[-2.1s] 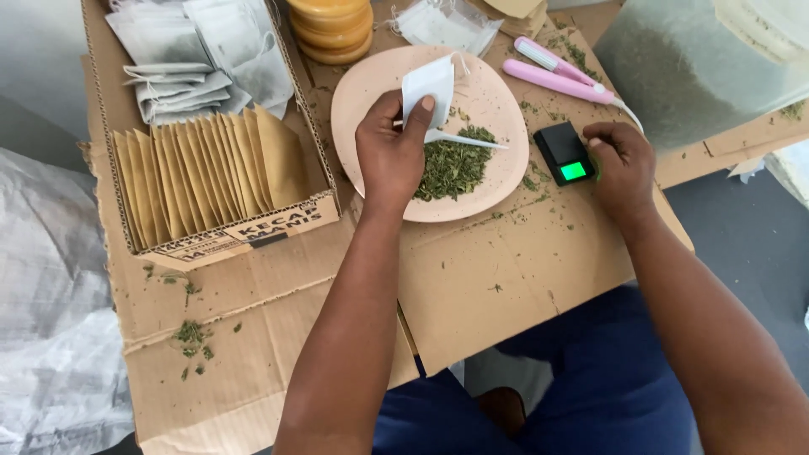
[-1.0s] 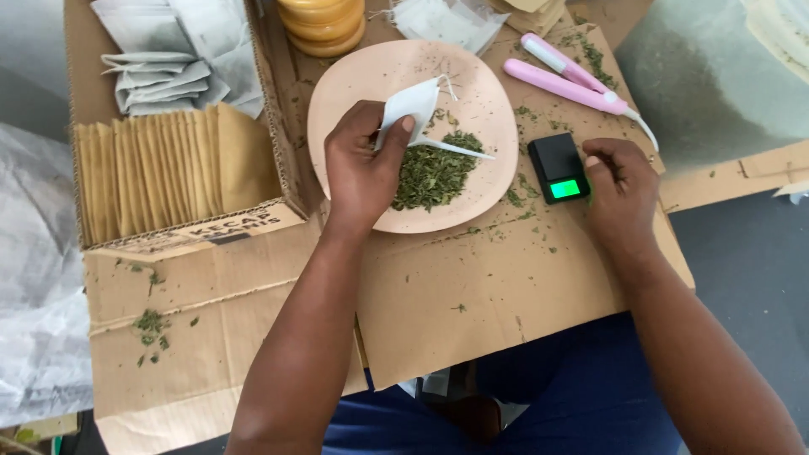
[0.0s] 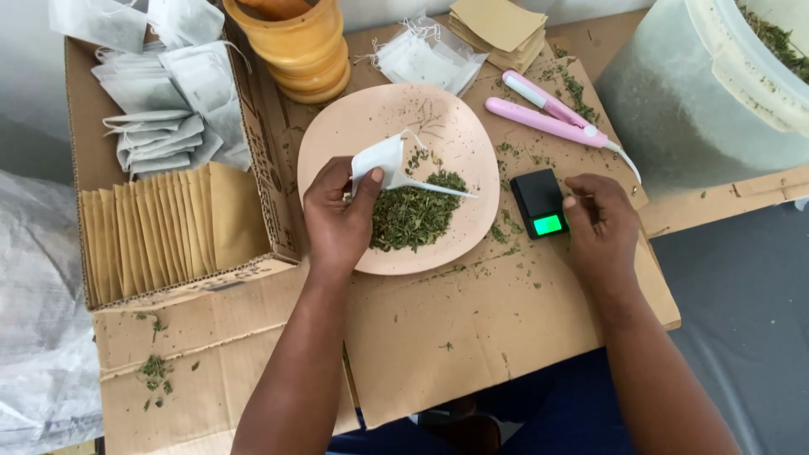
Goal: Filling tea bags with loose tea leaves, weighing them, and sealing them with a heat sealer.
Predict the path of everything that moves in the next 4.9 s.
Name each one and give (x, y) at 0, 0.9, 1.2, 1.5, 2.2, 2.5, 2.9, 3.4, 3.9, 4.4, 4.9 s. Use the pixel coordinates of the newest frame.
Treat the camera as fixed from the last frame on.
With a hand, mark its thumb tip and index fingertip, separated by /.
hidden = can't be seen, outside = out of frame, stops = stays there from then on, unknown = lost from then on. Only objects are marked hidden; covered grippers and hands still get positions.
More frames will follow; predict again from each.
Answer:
white drawstring tea bag: (380, 162) (383, 174) (399, 178) (404, 177) (561, 149) (567, 165) (480, 200) (418, 193) stops
left hand: (371, 167)/(375, 163) (379, 173)/(379, 164) (397, 177)/(396, 170) (401, 183)/(398, 167) (388, 182)/(387, 163) (390, 183)/(389, 165) (455, 226)/(449, 191) (416, 195)/(416, 194) stops
right hand: (573, 196)/(571, 182) (498, 199)/(498, 171) (419, 187)/(427, 143) (424, 188)/(427, 149) (579, 164)/(602, 123) (584, 177)/(603, 140) (501, 214)/(509, 175) (573, 199)/(558, 186) (585, 206)/(550, 192) (585, 201)/(548, 193) (588, 211)/(548, 197)

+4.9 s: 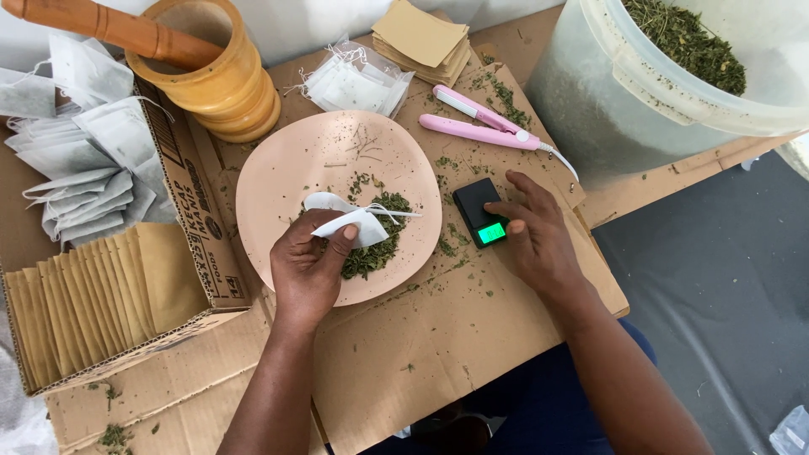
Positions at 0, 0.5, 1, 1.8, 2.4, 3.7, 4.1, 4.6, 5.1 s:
white drawstring tea bag: (353, 227) (350, 226) (352, 226) (354, 227) (361, 229) (481, 193) stops
left hand: (352, 228)/(352, 228) (350, 227)/(350, 227) (350, 228)/(350, 228) (352, 229)/(352, 226) (361, 231)/(363, 231) (365, 232)/(363, 216) stops
right hand: (517, 222)/(486, 208) (552, 214)/(506, 217) (546, 212)/(505, 222) (562, 207)/(510, 212) (538, 210)/(517, 201) (505, 202)/(509, 158) (507, 192)/(513, 158) (535, 178)/(514, 177) (537, 177)/(516, 177)

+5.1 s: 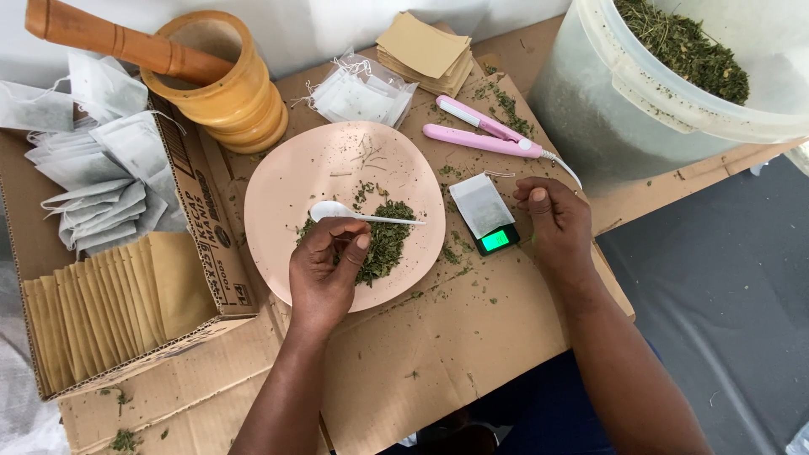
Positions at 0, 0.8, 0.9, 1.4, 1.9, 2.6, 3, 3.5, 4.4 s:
white drawstring tea bag: (480, 206) (480, 206) (480, 206) (474, 207) (477, 208) (314, 230) (303, 219) stops
white plastic spoon: (360, 217) (360, 217) (360, 217) (360, 217) (360, 217) (356, 219) (354, 219) (362, 218) (367, 169)
left hand: (364, 235)/(364, 227) (363, 236)/(364, 227) (361, 236)/(362, 225) (345, 231)/(343, 217) (325, 224)/(320, 212) (324, 225)/(311, 216) (284, 216)/(285, 218) (271, 213)/(281, 212) (274, 214)/(283, 214)
right hand: (539, 185)/(518, 185) (541, 185)/(520, 183) (548, 185)/(531, 175) (475, 186)/(458, 173) (478, 182)/(462, 176) (330, 217)/(311, 200) (365, 211)/(358, 203) (375, 215)/(373, 212) (393, 166)/(385, 166)

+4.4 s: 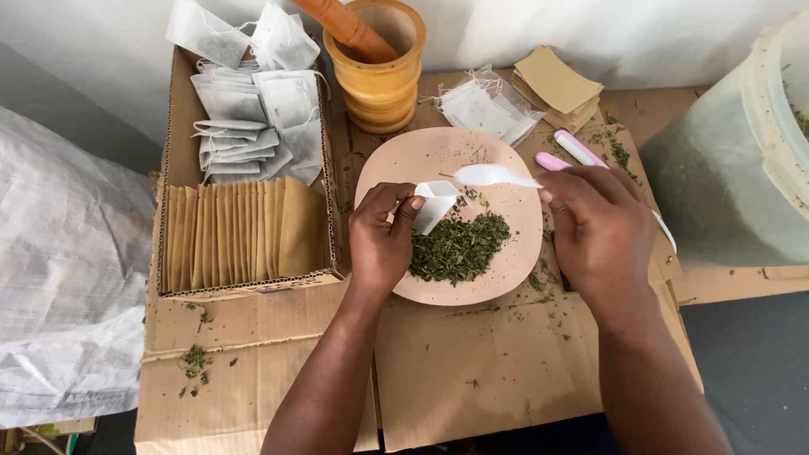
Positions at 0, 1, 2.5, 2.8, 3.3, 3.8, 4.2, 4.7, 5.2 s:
white drawstring tea bag: (434, 205) (453, 194) (455, 194) (454, 195) (457, 195) (449, 191) (435, 180) (423, 181) (458, 199)
white plastic spoon: (508, 177) (503, 188) (507, 193) (509, 192) (502, 199) (520, 191) (537, 182) (482, 214) (483, 216)
left hand: (411, 192)/(418, 194) (446, 219)/(428, 174) (441, 216)/(430, 183) (439, 215)/(427, 183) (440, 216)/(428, 184) (431, 210)/(421, 180) (425, 204)/(400, 167) (421, 205)/(403, 172) (459, 220)/(448, 186)
right hand: (543, 181)/(537, 178) (532, 187)/(522, 188) (536, 189)/(523, 183) (541, 191)/(528, 185) (527, 200)/(514, 195) (554, 193)/(541, 185) (568, 190)/(558, 178) (499, 219)/(496, 213) (480, 199)/(479, 207)

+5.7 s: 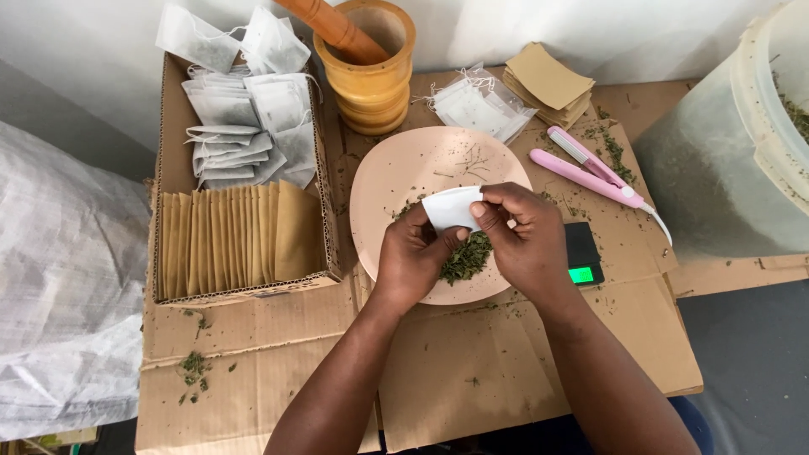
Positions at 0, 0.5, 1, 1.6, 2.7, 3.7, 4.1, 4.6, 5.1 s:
white drawstring tea bag: (454, 210) (440, 209) (415, 191) (420, 196) (427, 200) (430, 200) (469, 231) (489, 274) (500, 291)
left hand: (463, 231)/(456, 207) (443, 212)/(446, 201) (419, 198)/(423, 193) (428, 202)/(431, 198) (434, 204)/(435, 201) (438, 206)/(439, 201) (476, 238)/(479, 231) (492, 269)/(494, 262) (499, 288)/(499, 248)
right hand: (472, 201)/(474, 202) (509, 207)/(502, 194) (623, 242)/(591, 224) (611, 239)/(577, 233) (604, 250)/(605, 233) (604, 264)/(600, 232) (583, 251)/(588, 225) (562, 254)/(541, 224) (560, 277)/(538, 248)

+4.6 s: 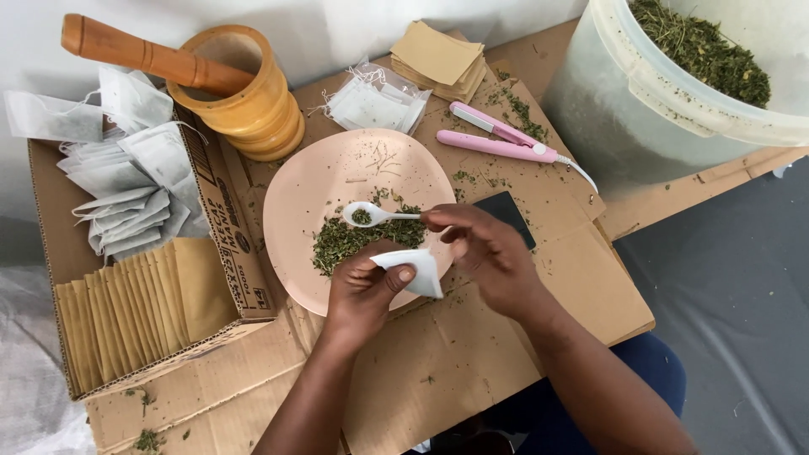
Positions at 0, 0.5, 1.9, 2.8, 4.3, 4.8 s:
white drawstring tea bag: (413, 270) (414, 290) (423, 257) (419, 256) (497, 209) (497, 209)
left hand: (408, 268)/(409, 259) (413, 287)/(411, 245) (418, 267)/(421, 248) (417, 261)/(414, 240) (410, 260)/(400, 223) (382, 246)/(372, 215)
right hand: (454, 241)/(432, 214) (440, 271)/(414, 247) (442, 228)/(427, 216) (436, 233)/(429, 216) (523, 165)/(513, 157) (547, 163)/(527, 161)

